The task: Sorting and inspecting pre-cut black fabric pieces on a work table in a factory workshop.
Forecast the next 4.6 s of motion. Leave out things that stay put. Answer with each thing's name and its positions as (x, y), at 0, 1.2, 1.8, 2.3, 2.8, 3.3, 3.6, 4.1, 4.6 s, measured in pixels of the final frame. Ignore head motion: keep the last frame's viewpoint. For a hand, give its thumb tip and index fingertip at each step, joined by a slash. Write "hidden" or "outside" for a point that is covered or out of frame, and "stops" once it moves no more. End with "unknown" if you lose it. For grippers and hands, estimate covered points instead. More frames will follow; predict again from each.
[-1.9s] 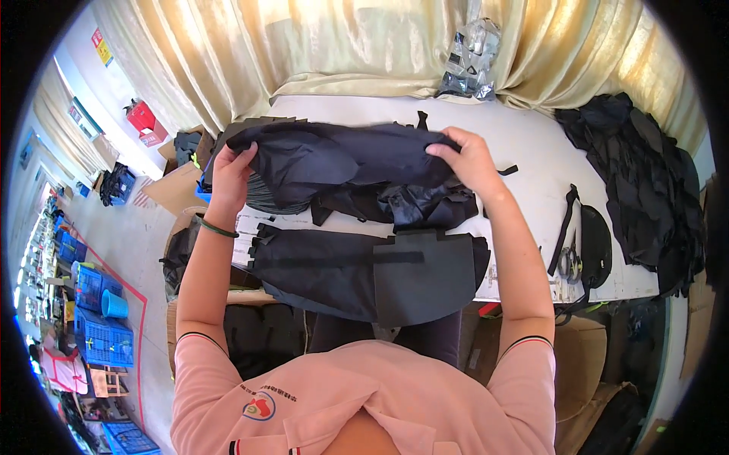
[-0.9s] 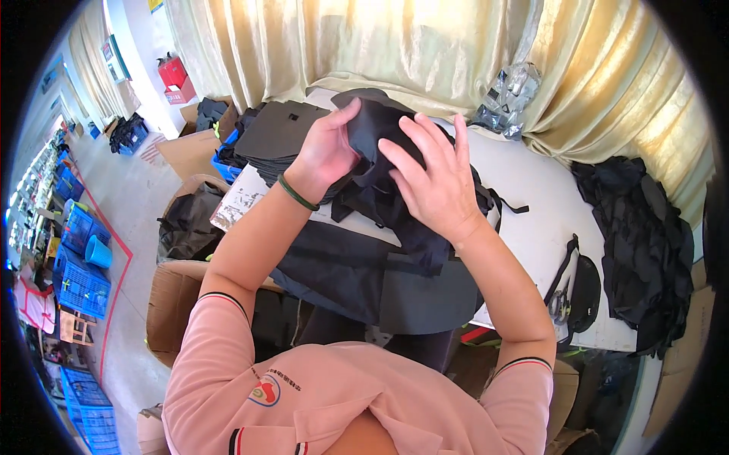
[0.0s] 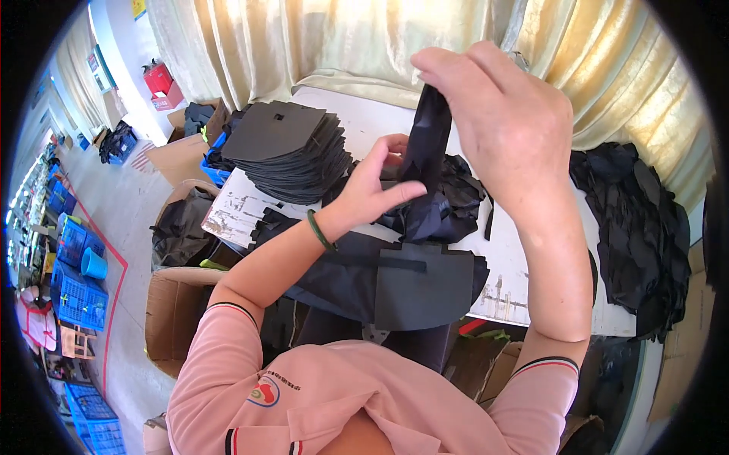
black fabric piece with strap: (426, 165) (343, 302) (354, 281) (352, 283) (351, 289) (352, 284) (343, 278) (342, 274) (355, 275)
dark grey slotted foam panel: (271, 130) (271, 130) (271, 130) (271, 130) (271, 130) (271, 130) (271, 130) (273, 121) (346, 166)
left hand: (424, 188)/(413, 144) (234, 267)/(230, 250) (285, 245)/(284, 227) (269, 243)/(270, 236) (257, 250)/(258, 248) (318, 232)/(303, 236) (311, 168)/(301, 149) (273, 148)/(275, 135) (279, 196)/(289, 182)
right hand: (452, 93)/(434, 71) (459, 329)/(449, 310) (417, 299)/(415, 265) (407, 316)/(404, 277) (407, 316)/(404, 276) (380, 243)/(379, 206) (364, 243)/(358, 225) (359, 237)/(358, 235) (377, 203)/(381, 204)

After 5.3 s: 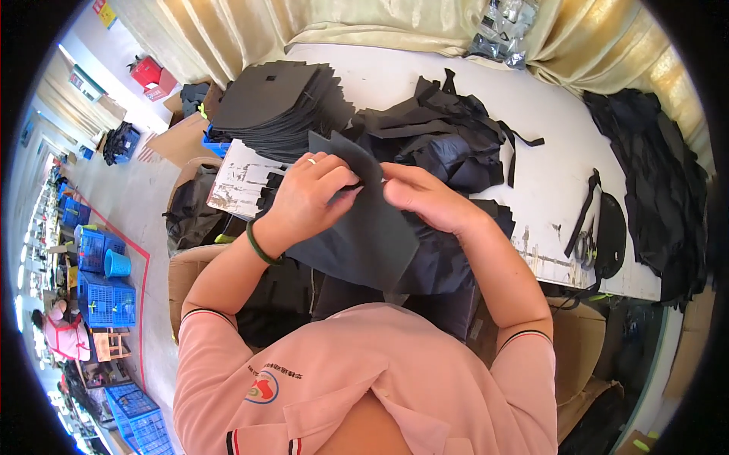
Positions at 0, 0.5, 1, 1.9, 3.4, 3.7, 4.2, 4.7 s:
black fabric piece with strap: (433, 256) (337, 232) (350, 241) stops
dark grey slotted foam panel: (364, 227) (420, 241) (435, 246) stops
black fabric piece with strap: hidden hidden hidden (445, 150) (430, 93) (328, 142) (343, 147) (338, 161)
left hand: (354, 191)/(354, 183) (206, 165)/(209, 165) (384, 200)/(391, 176) (436, 226)/(463, 194) (426, 148)/(405, 103) (412, 155)/(419, 127) (325, 124)/(339, 108) (308, 133)/(323, 122)
right hand: (380, 192)/(360, 184) (442, 211)/(433, 192) (458, 223)/(452, 196) (459, 224)/(462, 193) outside (252, 51)/(230, 34) (411, 145)/(405, 143) (379, 163)/(376, 140)

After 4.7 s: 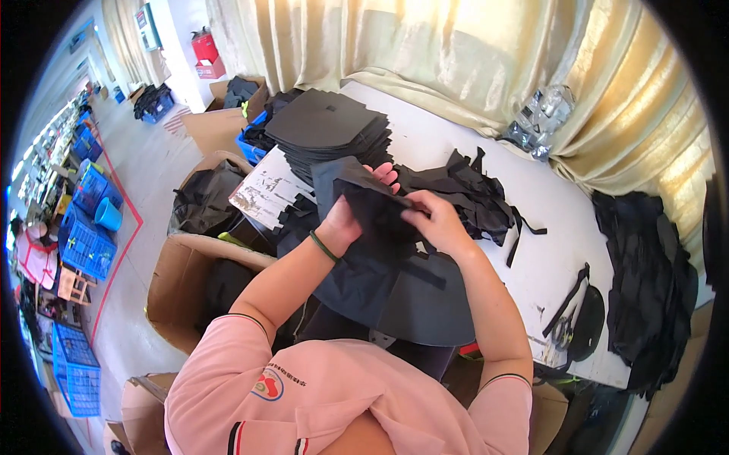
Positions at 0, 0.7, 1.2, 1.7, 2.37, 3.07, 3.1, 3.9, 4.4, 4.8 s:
black fabric piece with strap: (370, 205) (384, 218) (259, 224) (229, 267) (291, 312) (372, 279) (370, 278) (357, 271) stops
left hand: (354, 172)/(371, 168) (379, 176)/(376, 159) (221, 197)/(218, 189) (194, 240)/(191, 230) (212, 273)/(207, 264) (300, 236)/(291, 224) (297, 234)/(289, 223) (353, 218)/(364, 189) (312, 149)/(314, 130) (313, 147)/(318, 132)
right hand: (407, 218)/(409, 197) (402, 198)/(402, 183) (348, 249)/(345, 240) (345, 295)/(340, 282) (443, 334)/(434, 317) (429, 315)/(435, 280) (421, 322)/(426, 283) (372, 238)/(371, 228) (374, 250)/(371, 245) (366, 258)/(364, 253)

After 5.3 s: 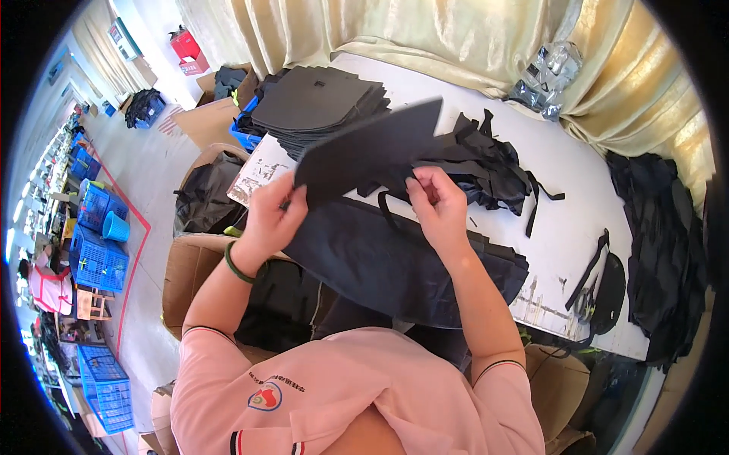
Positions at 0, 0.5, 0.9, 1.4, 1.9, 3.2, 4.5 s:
black fabric piece with strap: (385, 264) (428, 294) (448, 293) (368, 262) (367, 267) stops
dark grey slotted foam panel: (367, 150) (374, 249) (387, 249) (449, 277) stops
black fabric piece with strap: hidden hidden hidden hidden (462, 168) (475, 157) (448, 145)
left hand: (300, 189)/(310, 174) (372, 229)/(380, 207) (380, 217)/(386, 209) (235, 181)/(235, 184) (440, 260)/(458, 243) (438, 234)/(448, 216) (442, 178)/(441, 129)
right hand: (410, 185)/(413, 182) (394, 220)/(386, 211) (416, 245)/(398, 222) (477, 252)/(469, 233) (466, 270)/(469, 233) (509, 154)/(514, 152) (476, 61)/(479, 66)

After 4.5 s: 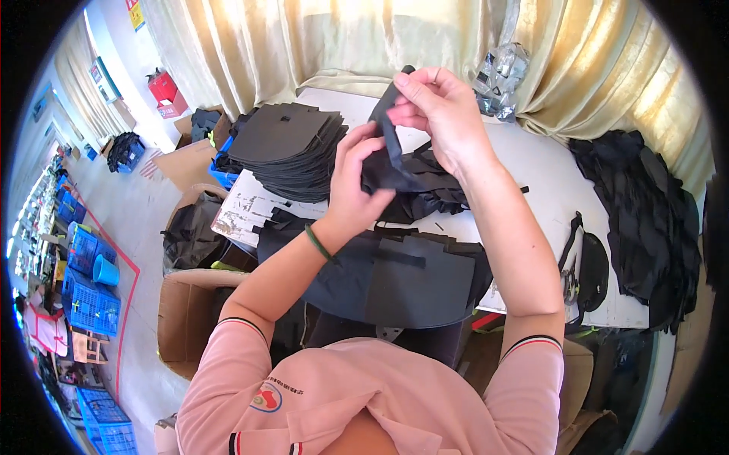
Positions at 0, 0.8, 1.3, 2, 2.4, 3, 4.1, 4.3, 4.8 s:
black fabric piece with strap: (390, 154) (381, 159) (375, 164) (338, 270) (412, 173) (334, 117) (362, 188) (387, 189) (332, 288)
left hand: (391, 184)/(381, 141) (369, 152)/(354, 131) (362, 161)/(361, 138) (272, 229)/(279, 216) (330, 217)/(336, 204) (342, 189)/(323, 164) (347, 172)/(342, 151) (307, 193)/(302, 182) (219, 267)/(217, 254)
right hand: (398, 79)/(404, 82) (414, 143)/(417, 137) (397, 163)/(396, 144) (431, 296)/(431, 286) (404, 122)/(406, 120) (272, 40)/(306, 39) (268, 154)/(294, 149) (338, 135)/(357, 138) (450, 337)/(449, 328)

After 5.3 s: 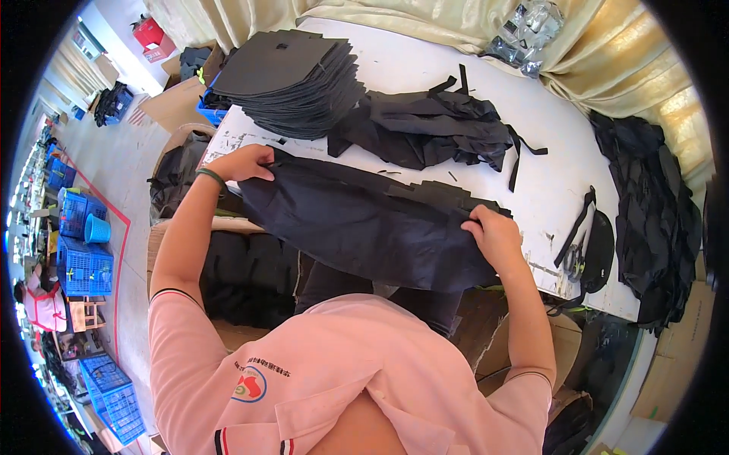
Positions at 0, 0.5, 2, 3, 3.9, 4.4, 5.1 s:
black fabric piece with strap: (367, 225) (363, 223) (335, 213) (357, 222) (445, 269) (333, 212) (334, 228)
dark grey slotted foam panel: (271, 61) (271, 61) (275, 62) (328, 118) (373, 209) (408, 242) (416, 241)
left hand: (270, 182)/(265, 170) (253, 161)/(250, 163) (273, 97)/(272, 79) (264, 159)/(269, 138) (365, 182)/(383, 168) (190, 136)/(195, 128) (412, 224)/(430, 208)
right hand: (465, 231)/(476, 223) (415, 266)/(413, 222) (353, 202)/(353, 200) (393, 155)/(398, 157) (407, 207)/(385, 184) (443, 235)/(447, 210) (446, 223)/(446, 193)

